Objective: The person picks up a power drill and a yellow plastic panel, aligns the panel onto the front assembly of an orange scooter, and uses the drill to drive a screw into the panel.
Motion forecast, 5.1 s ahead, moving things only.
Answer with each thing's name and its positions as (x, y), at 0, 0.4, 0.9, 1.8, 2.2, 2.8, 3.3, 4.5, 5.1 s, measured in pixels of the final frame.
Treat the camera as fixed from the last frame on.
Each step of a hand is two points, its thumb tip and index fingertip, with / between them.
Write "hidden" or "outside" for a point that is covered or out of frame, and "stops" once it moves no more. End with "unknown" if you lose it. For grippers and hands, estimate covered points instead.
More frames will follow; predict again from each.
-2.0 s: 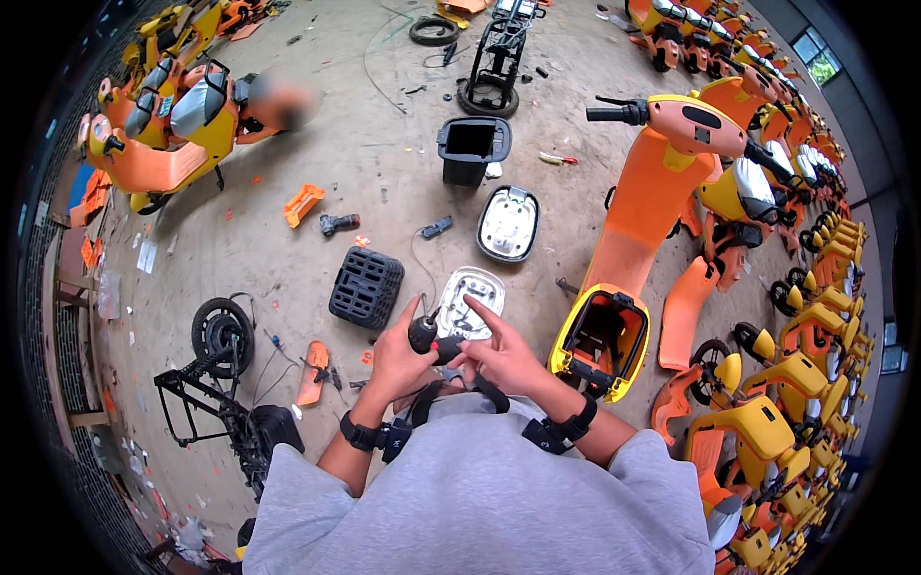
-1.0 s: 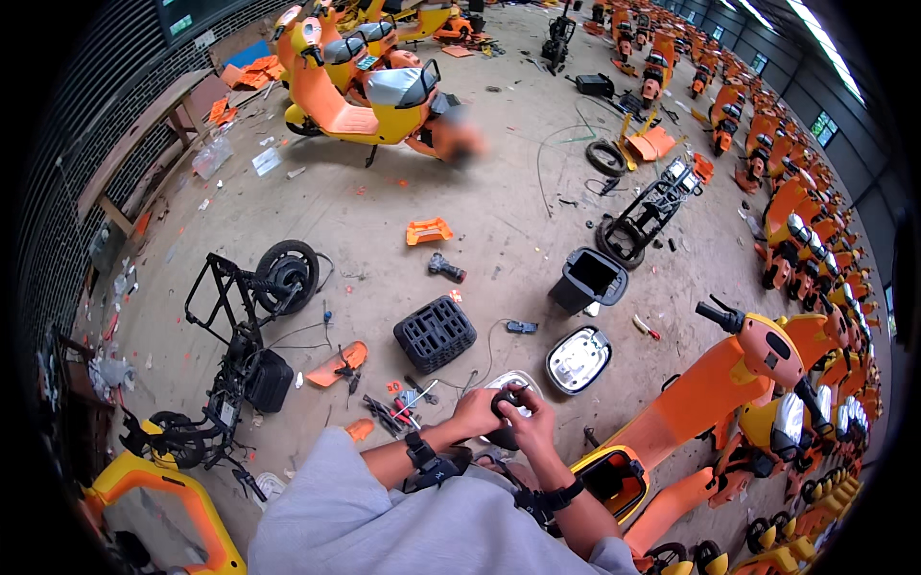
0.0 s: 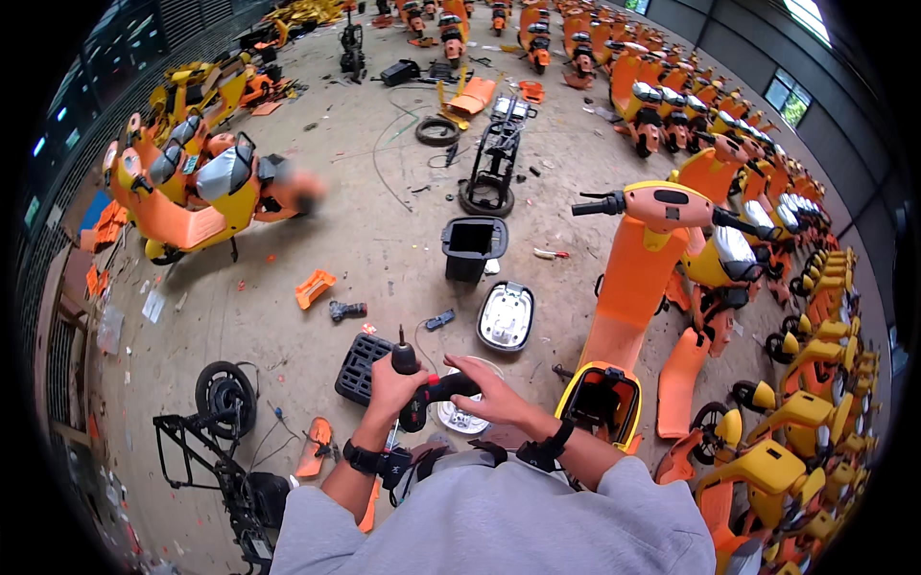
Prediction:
blue and black cordless drill: (417, 388) (521, 370) (661, 326) (664, 300) (651, 268) (671, 259) (666, 272) (688, 247) (684, 257)
left hand: (427, 371)/(421, 367) (530, 334)/(526, 316) (482, 247)/(479, 251) (574, 230)/(590, 200) (577, 234)/(595, 206) (660, 200)/(675, 185) (674, 211)/(690, 202) stops
right hand: (457, 401)/(448, 356) (528, 394)/(543, 339) (652, 335)/(633, 317) (649, 298)/(652, 299) (633, 264)/(638, 262) (657, 253)/(661, 253) (646, 260)/(646, 262) (667, 242)/(668, 241) (662, 251)/(666, 252)

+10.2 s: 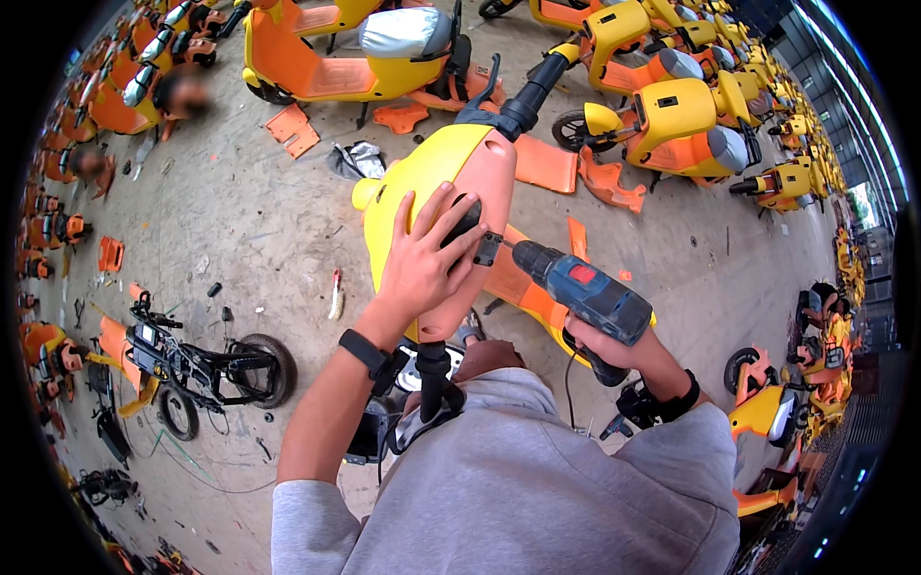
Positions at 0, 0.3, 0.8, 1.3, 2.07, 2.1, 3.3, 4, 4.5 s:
blue and black cordless drill: (586, 292) (586, 292) (589, 291) (594, 288) (593, 308) (592, 310) (587, 305) stops
right hand: (574, 321)/(575, 317) (570, 329)/(568, 310) (574, 323)/(574, 318) (575, 323)/(574, 317) (579, 336)/(579, 322) (579, 337)/(579, 322) (562, 347)/(560, 335) (565, 340)/(565, 333) (568, 342)/(563, 324)

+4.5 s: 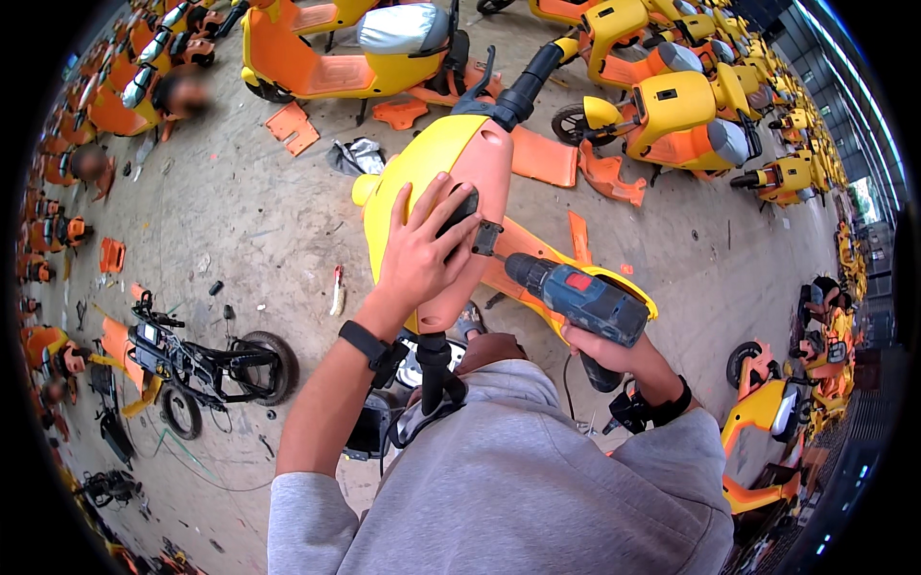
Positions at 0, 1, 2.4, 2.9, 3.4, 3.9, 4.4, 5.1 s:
right hand: (568, 333)/(563, 315) (571, 332)/(570, 332) (576, 335)/(578, 328) (576, 341)/(574, 337) (568, 340)/(568, 335) (570, 334)/(567, 326) (575, 326)/(573, 321) (567, 313)/(569, 319)

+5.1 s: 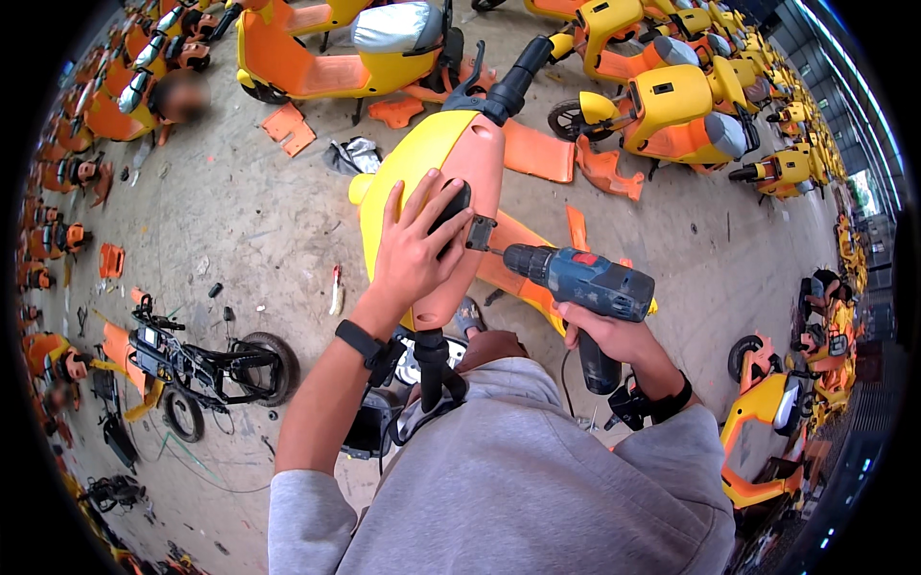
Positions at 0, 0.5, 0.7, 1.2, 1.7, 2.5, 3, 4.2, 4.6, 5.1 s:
blue and black cordless drill: (584, 283) (589, 279) (589, 278) (595, 282) (560, 283) (544, 314) (556, 299) (561, 294) (561, 295) (600, 295)
right hand: (562, 307)/(564, 313) (565, 296)/(564, 297) (565, 292)/(565, 294) (570, 313)/(570, 293) (551, 309)/(554, 292) (535, 341)/(540, 325) (543, 334)/(556, 325) (552, 329)/(556, 318) (554, 330)/(562, 316) (573, 328)/(578, 309)

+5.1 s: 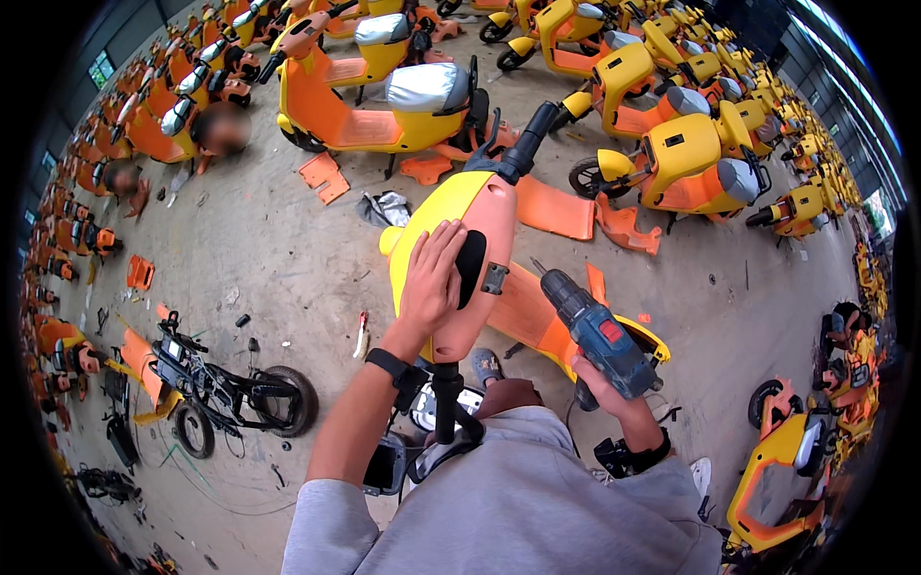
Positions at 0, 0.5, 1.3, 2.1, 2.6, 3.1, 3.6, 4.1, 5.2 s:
blue and black cordless drill: (600, 335) (579, 279) (558, 246) (556, 243) (557, 252) (558, 257) (564, 239) stops
left hand: (451, 268)/(464, 232) (442, 282)/(438, 240) (437, 427)/(413, 401) (437, 420)/(394, 398) (438, 419)/(396, 398) (437, 422)/(395, 397) (440, 421)/(399, 397) stops
right hand: (576, 366)/(580, 349) (558, 308)/(557, 298) (544, 270)/(540, 261) (540, 273)/(527, 267) (538, 279)/(530, 278) (539, 281)/(531, 273) (549, 267)/(535, 266) stops

